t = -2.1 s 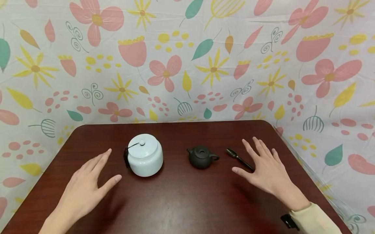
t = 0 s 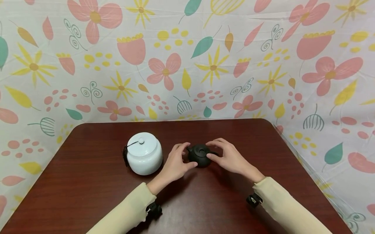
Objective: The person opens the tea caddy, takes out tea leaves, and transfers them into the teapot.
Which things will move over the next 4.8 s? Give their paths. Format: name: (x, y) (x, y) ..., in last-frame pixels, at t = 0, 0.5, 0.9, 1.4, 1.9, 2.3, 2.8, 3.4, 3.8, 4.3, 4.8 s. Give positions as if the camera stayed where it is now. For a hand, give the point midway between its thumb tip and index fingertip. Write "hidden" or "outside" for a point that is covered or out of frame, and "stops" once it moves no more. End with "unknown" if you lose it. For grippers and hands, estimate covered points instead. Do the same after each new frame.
small dark clay teapot lid: (201, 151) (201, 151) (201, 151) (199, 151) (200, 151) (200, 151) (200, 151) (200, 152) (200, 151) (201, 151) (209, 154)

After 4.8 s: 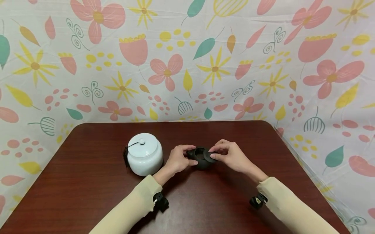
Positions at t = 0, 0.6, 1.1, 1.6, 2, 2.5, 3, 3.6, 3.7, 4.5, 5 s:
small dark clay teapot lid: (210, 155) (225, 167) (231, 177) (230, 179) (230, 181) (230, 181) (228, 177) stops
left hand: (203, 155) (203, 155) (203, 155) (203, 155) (203, 155) (203, 155) (202, 153) (202, 157) (201, 159) (168, 157) (151, 148)
right hand: (216, 154) (230, 165) (236, 176) (235, 179) (234, 179) (233, 179) (229, 172) (214, 165) (212, 164) (188, 153) (173, 150)

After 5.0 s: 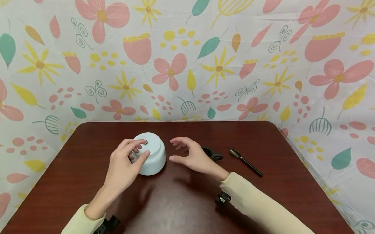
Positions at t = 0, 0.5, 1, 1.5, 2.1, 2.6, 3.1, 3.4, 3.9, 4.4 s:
white tea caddy lid with tassel: (147, 144) (147, 144) (147, 144) (146, 144) (146, 144) (146, 144) (146, 143) (146, 140) (141, 137) (134, 133)
left hand: (154, 148) (151, 142) (153, 140) (153, 142) (154, 141) (154, 141) (154, 141) (152, 137) (147, 133) (137, 128)
right hand: (177, 150) (167, 149) (163, 148) stops

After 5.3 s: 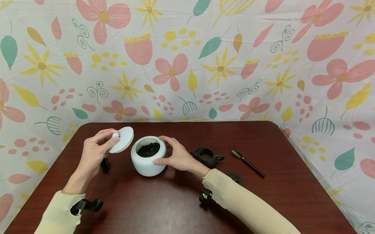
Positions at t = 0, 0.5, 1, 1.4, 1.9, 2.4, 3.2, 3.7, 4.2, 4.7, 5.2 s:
white tea caddy lid with tassel: (121, 140) (112, 148) (111, 154) (111, 155) stops
left hand: (125, 135) (117, 143) (115, 149) (117, 151) (119, 154) (119, 155) (118, 157) (119, 156) (117, 155) (119, 150) (128, 147)
right hand: (162, 149) (162, 149) (163, 149) (163, 149) (162, 149) (162, 149) (162, 149) (162, 149) (166, 148) (174, 147) (195, 146)

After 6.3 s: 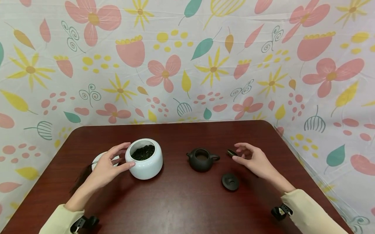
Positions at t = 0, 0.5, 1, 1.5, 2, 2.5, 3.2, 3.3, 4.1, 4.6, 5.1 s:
dark long-handled tea scoop: (233, 153) (233, 153) (233, 153) (233, 153) (233, 153) (233, 153) (242, 163) (241, 163) (241, 164) (242, 162) (243, 159)
right hand: (240, 151) (251, 156) (253, 162) (253, 164) (252, 165) (253, 167) (254, 168) (254, 167) (256, 164) (256, 162) (257, 157)

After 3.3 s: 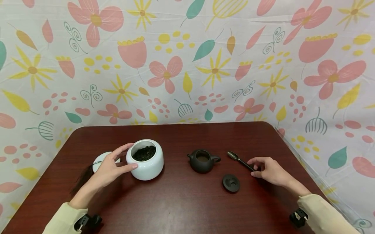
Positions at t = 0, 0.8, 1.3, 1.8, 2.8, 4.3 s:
dark long-handled tea scoop: (244, 163) (243, 163) (244, 162) (246, 159) (240, 155) (190, 131)
right hand: (255, 169) (257, 166) (257, 163) (258, 158) (252, 152) (203, 128)

